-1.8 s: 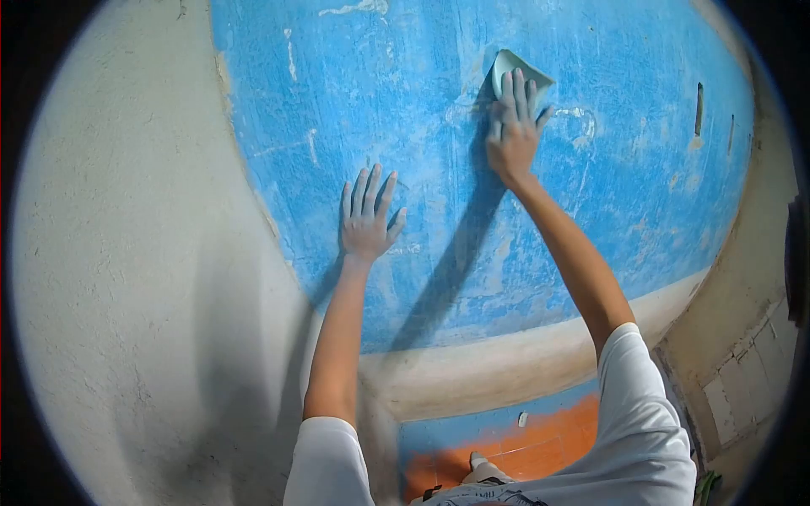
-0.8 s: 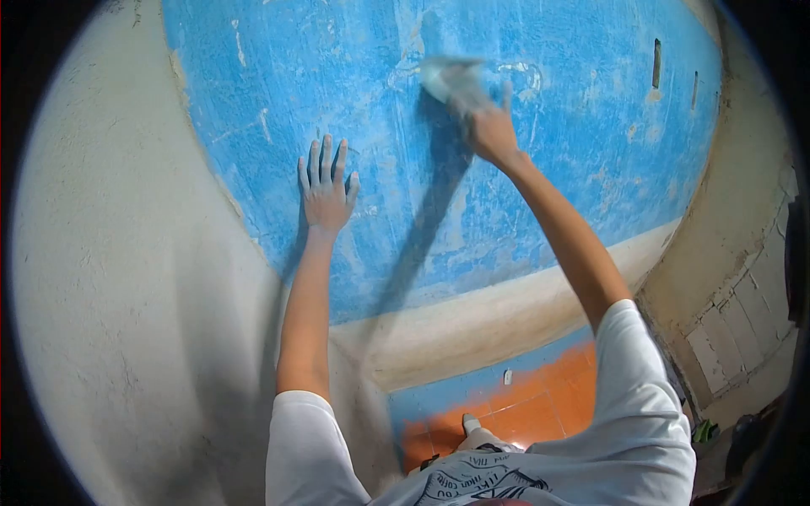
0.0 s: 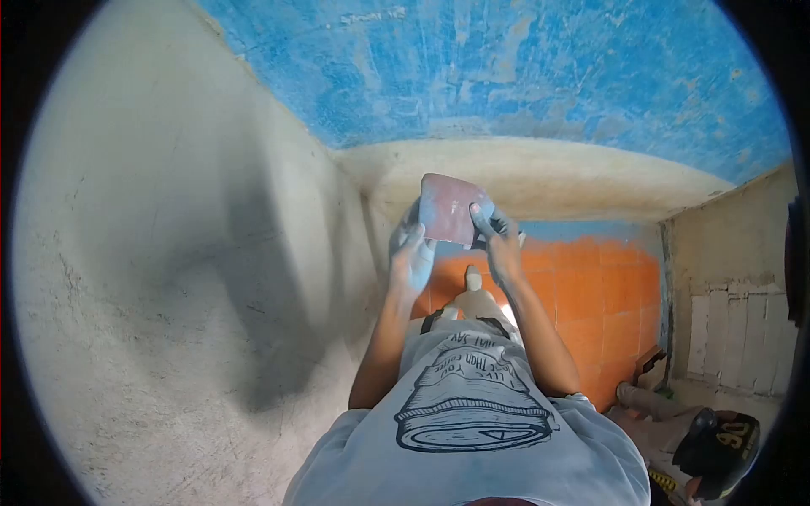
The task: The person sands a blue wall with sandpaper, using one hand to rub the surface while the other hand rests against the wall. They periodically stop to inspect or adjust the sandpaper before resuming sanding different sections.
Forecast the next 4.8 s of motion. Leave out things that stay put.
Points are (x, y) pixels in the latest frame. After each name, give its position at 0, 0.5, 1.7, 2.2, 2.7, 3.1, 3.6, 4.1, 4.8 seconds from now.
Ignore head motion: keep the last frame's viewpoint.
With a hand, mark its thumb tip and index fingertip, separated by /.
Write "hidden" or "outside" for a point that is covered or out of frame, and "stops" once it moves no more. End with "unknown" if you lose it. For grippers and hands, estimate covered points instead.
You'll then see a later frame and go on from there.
sandpaper sheet: (452, 210) (489, 242) (599, 187) (612, 34) hidden hidden hidden hidden hidden
left hand: (421, 230)/(420, 203) (487, 238)/(484, 231) (608, 190)/(596, 182) (623, 39)/(605, 15) unknown
right hand: (474, 208)/(468, 217) (507, 247)/(498, 259) (623, 213)/(611, 215) (676, 125)/(679, 109) (692, 97)/(698, 77) (688, 84)/(694, 63) (686, 83)/(691, 62) (687, 83)/(693, 63) (688, 90)/(694, 70)

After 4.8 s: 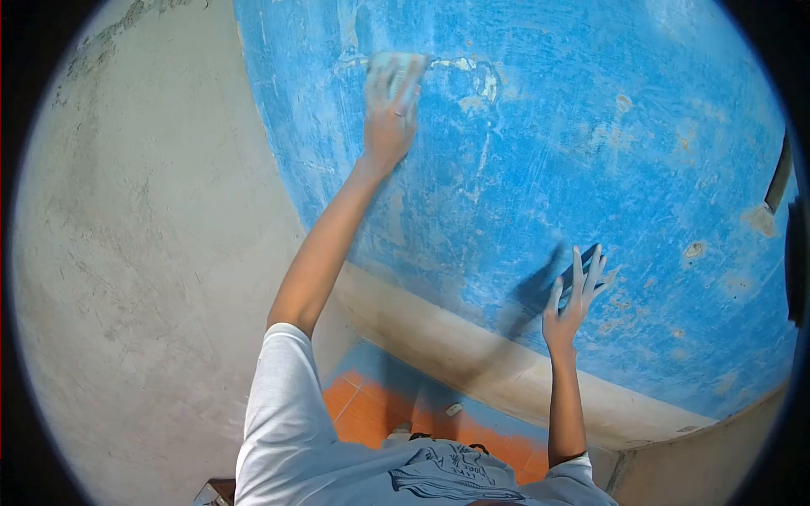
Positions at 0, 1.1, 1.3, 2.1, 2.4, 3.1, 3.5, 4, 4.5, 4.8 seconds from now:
sandpaper sheet: (395, 76) (388, 142) (402, 189) (404, 221) (398, 220) (469, 344) (485, 357) (512, 331) (535, 275) (514, 257)
left hand: (400, 80)/(404, 53) (381, 152)/(382, 131) (384, 195)/(389, 171) (396, 237)/(411, 215) (408, 249)/(426, 226) (461, 341)/(466, 336) (469, 357)/(471, 351) (435, 325)/(446, 328) (405, 258)/(407, 233) (412, 264)/(404, 231)
right hand: (564, 279)/(574, 249) (489, 264)/(504, 235) (481, 269)/(495, 239) (483, 292)/(494, 263) (490, 300)/(500, 271) (492, 355)/(487, 346) (501, 363)/(495, 348) (499, 333)/(507, 318) (501, 281)/(509, 253) (500, 268)/(516, 246)

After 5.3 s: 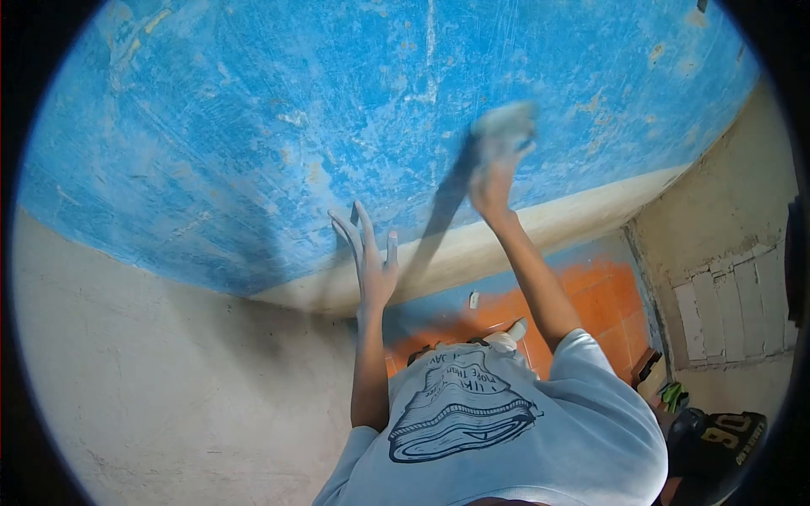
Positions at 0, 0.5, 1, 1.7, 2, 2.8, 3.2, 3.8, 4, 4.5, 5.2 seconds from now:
sandpaper sheet: (505, 129) (526, 132) (508, 131) (492, 131) (572, 109) (553, 112) (454, 144) (475, 124) (463, 132) (525, 118) (486, 134)
left hand: (397, 232)/(355, 203) (397, 233)/(354, 204) (397, 235)/(358, 206) (399, 236)/(357, 206) (397, 237)/(347, 211) (402, 233)/(355, 210) (408, 232)/(360, 213) (415, 231)/(367, 208) (415, 233)/(368, 209) (408, 240)/(369, 211) (414, 237)/(372, 209)
right hand: (483, 157)/(478, 123) (498, 147)/(509, 119) (480, 155)/(482, 125) (484, 156)/(490, 125) (512, 129)/(531, 102) (496, 150)/(500, 120) (471, 159)/(468, 126) (480, 162)/(481, 118) (478, 164)/(462, 127) (501, 143)/(511, 107) (496, 156)/(476, 123)

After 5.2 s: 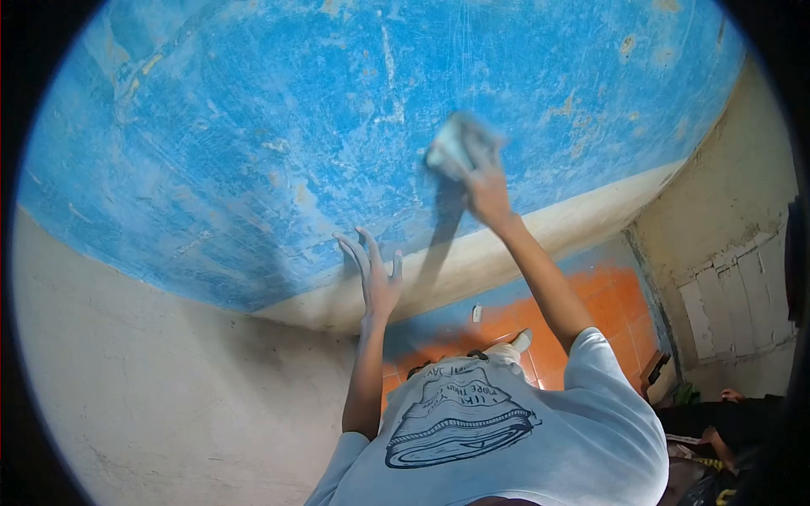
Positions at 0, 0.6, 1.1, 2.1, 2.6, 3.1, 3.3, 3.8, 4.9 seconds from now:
sandpaper sheet: (459, 147) (521, 119) (443, 172) (523, 123) (526, 124) (474, 141) (437, 165) (443, 148) (480, 106)
right hand: (472, 168)/(448, 138) (469, 163)/(465, 131) (464, 190)/(445, 166) (479, 176)/(475, 147) (482, 166)/(472, 142) (468, 176)/(456, 149) (468, 171)/(454, 148) (460, 165)/(450, 149) (476, 146)/(467, 127)

